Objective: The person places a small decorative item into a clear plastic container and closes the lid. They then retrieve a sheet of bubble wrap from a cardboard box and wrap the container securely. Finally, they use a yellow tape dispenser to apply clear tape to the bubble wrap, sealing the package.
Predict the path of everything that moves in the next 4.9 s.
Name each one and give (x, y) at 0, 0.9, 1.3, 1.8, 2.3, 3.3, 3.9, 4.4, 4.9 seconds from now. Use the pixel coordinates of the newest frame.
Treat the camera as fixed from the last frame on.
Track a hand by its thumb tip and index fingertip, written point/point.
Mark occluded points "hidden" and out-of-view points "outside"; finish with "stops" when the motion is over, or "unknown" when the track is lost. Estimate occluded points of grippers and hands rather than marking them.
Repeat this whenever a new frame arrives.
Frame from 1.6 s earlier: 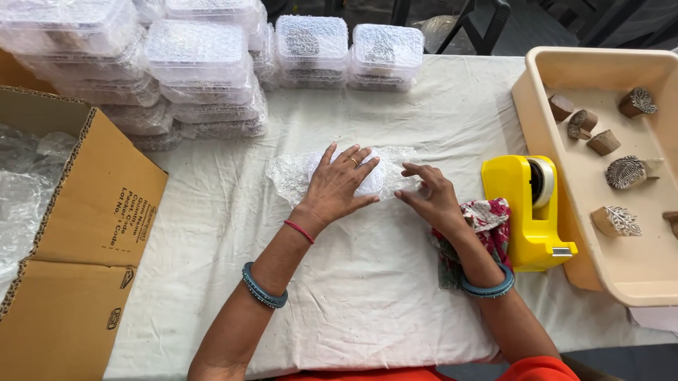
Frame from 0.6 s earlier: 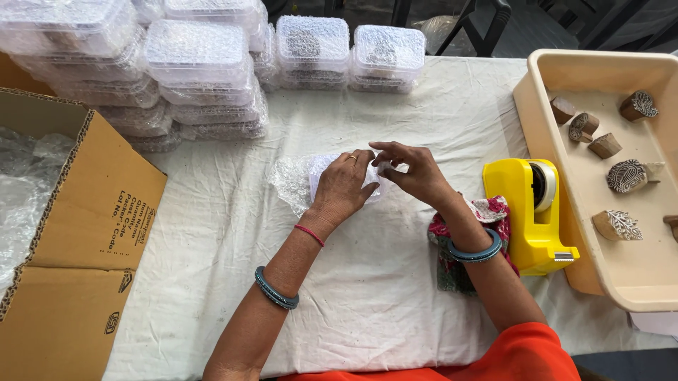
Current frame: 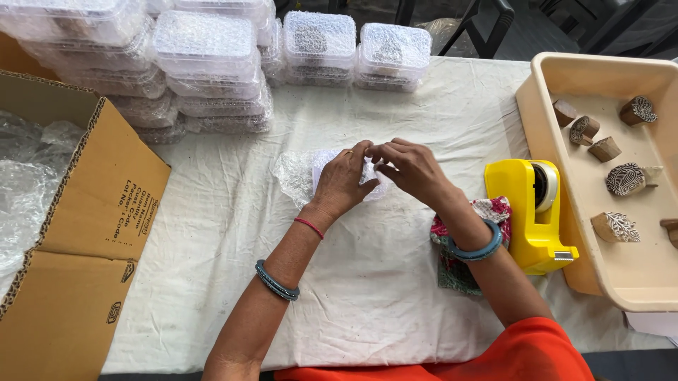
left hand: (376, 184)/(369, 147) (374, 179)/(367, 171) (375, 179)/(367, 171) (375, 180)/(366, 169) (372, 177)/(366, 163) (357, 176)/(359, 168) (369, 177)/(358, 171) (366, 171)/(356, 170) (353, 173)/(348, 174)
right hand: (377, 166)/(375, 157) (401, 151)/(408, 141) (395, 173)/(391, 163) (382, 159)/(381, 154) (386, 164)/(371, 154) (365, 169)/(369, 162) stops

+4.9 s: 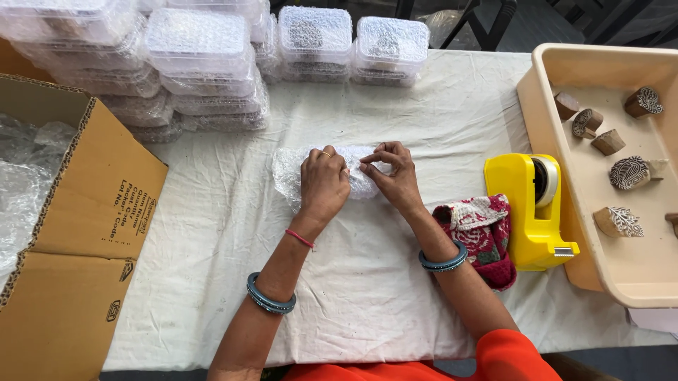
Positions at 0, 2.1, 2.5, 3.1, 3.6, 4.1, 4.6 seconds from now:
right hand: (359, 168)/(361, 161) (358, 181)/(354, 165) (358, 181)/(354, 165) (356, 182)/(356, 168) (542, 203)/(545, 188) (574, 235)/(572, 230) (563, 235)/(564, 238)

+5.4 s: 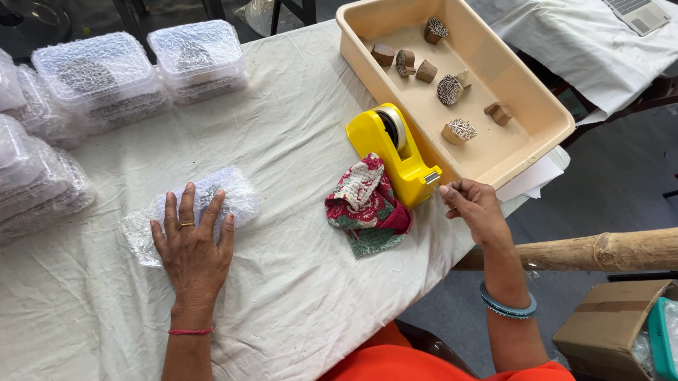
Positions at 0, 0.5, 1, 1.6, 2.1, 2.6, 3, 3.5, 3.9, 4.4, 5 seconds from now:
bubble wrap sheet: (195, 214) (195, 214) (198, 216) (192, 213) (202, 211) (208, 207) (204, 213) (196, 218) (193, 221) (196, 218) (200, 214)
strip of clear tape: (440, 186) (434, 186) (344, 194) (222, 187) (224, 188) hidden hidden hidden hidden hidden hidden
strip of clear tape: hidden hidden hidden hidden hidden hidden hidden hidden (416, 151) (439, 188) (439, 188)
left hand: (233, 220)/(222, 197) (233, 220)/(222, 196) (235, 220)/(224, 197) (234, 214)/(222, 191) (235, 216)/(223, 193) (241, 216)/(226, 197) (231, 214)/(227, 203) (221, 212)/(218, 216) (221, 213)/(210, 213) (220, 214)/(211, 210) (219, 212)/(211, 207)
right hand: (443, 189)/(442, 193) (437, 190)/(437, 193) (349, 195)/(352, 197) (219, 181)/(234, 179) (223, 188)/(249, 161) (229, 182)/(245, 157) (321, 171)/(320, 159) (426, 164)/(428, 160) (430, 164)/(436, 166) (442, 189)/(442, 190) (444, 191)/(441, 190)

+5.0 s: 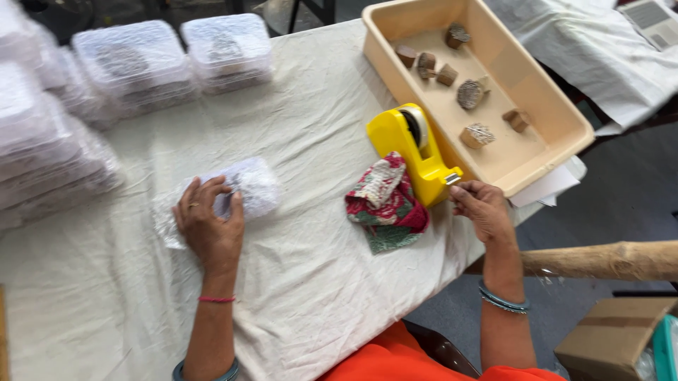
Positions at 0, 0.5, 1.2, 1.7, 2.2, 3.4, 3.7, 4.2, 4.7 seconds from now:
clear plastic container: (237, 192) (239, 194) (231, 194) (235, 192) (239, 190) (223, 189) stops
bubble wrap sheet: (220, 199) (224, 200) (218, 200) (222, 198) (225, 195) (207, 195) (203, 194) (204, 196) (200, 200)
strip of clear tape: (451, 186) (352, 193) (239, 183) (239, 184) hidden hidden hidden hidden hidden
left hand: (238, 198)/(231, 193) (243, 194)/(230, 182) (242, 191)/(227, 178) (244, 192)/(232, 179) (242, 191)/(234, 183) (185, 204)/(181, 213) (175, 198)/(175, 212) (171, 193)/(177, 210) (191, 235)/(174, 225)
right hand: (456, 189)/(453, 188) (358, 193)/(361, 195) (242, 177)/(250, 178) (243, 182)/(254, 163) (248, 173)/(256, 133) (223, 192)/(225, 183) (217, 195)/(208, 161) (214, 203)/(202, 175) (215, 203)/(204, 176)

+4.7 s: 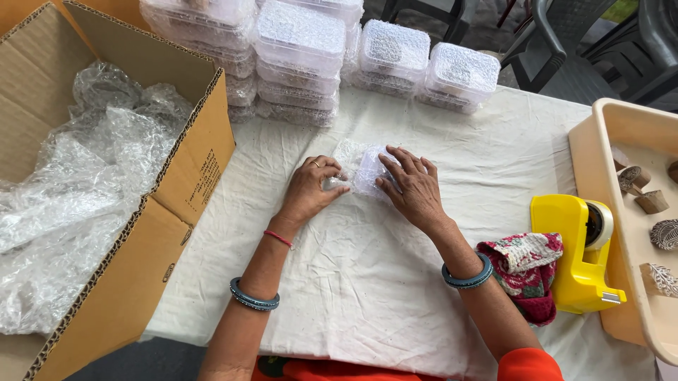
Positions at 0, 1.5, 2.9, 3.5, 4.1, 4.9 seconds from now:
left hand: (349, 192)/(342, 177) (354, 159)/(366, 131) (346, 194)/(344, 168) (350, 178)/(342, 174) (348, 163)/(336, 161) (352, 177)/(339, 178)
right hand: (378, 181)/(381, 157) (378, 182)/(380, 158) (383, 183)/(366, 161) (382, 183)/(365, 160) (380, 185)/(358, 165) (378, 185)/(358, 165)

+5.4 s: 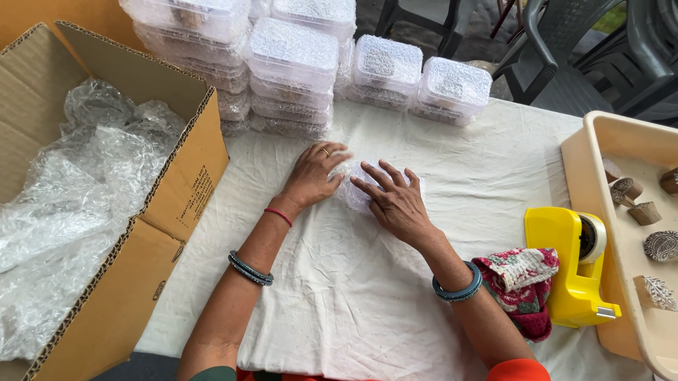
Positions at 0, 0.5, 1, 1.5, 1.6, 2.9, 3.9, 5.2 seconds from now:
bubble wrap sheet: (367, 183) (367, 185) (369, 187) (369, 189) (369, 189) (378, 191) stops
left hand: (343, 173)/(348, 157) (336, 175)/(343, 167) (324, 183)/(334, 172) (341, 189)/(334, 185) (341, 188)/(334, 183) (358, 169)/(351, 174) (359, 199)/(351, 171) (351, 186)/(351, 166)
right hand: (373, 201)/(352, 180) (374, 201)/(352, 178) (374, 200)/(353, 177) (374, 199)/(356, 173) (374, 199)/(356, 174) (374, 199)/(366, 170) (373, 196)/(365, 173) (370, 196)/(360, 171)

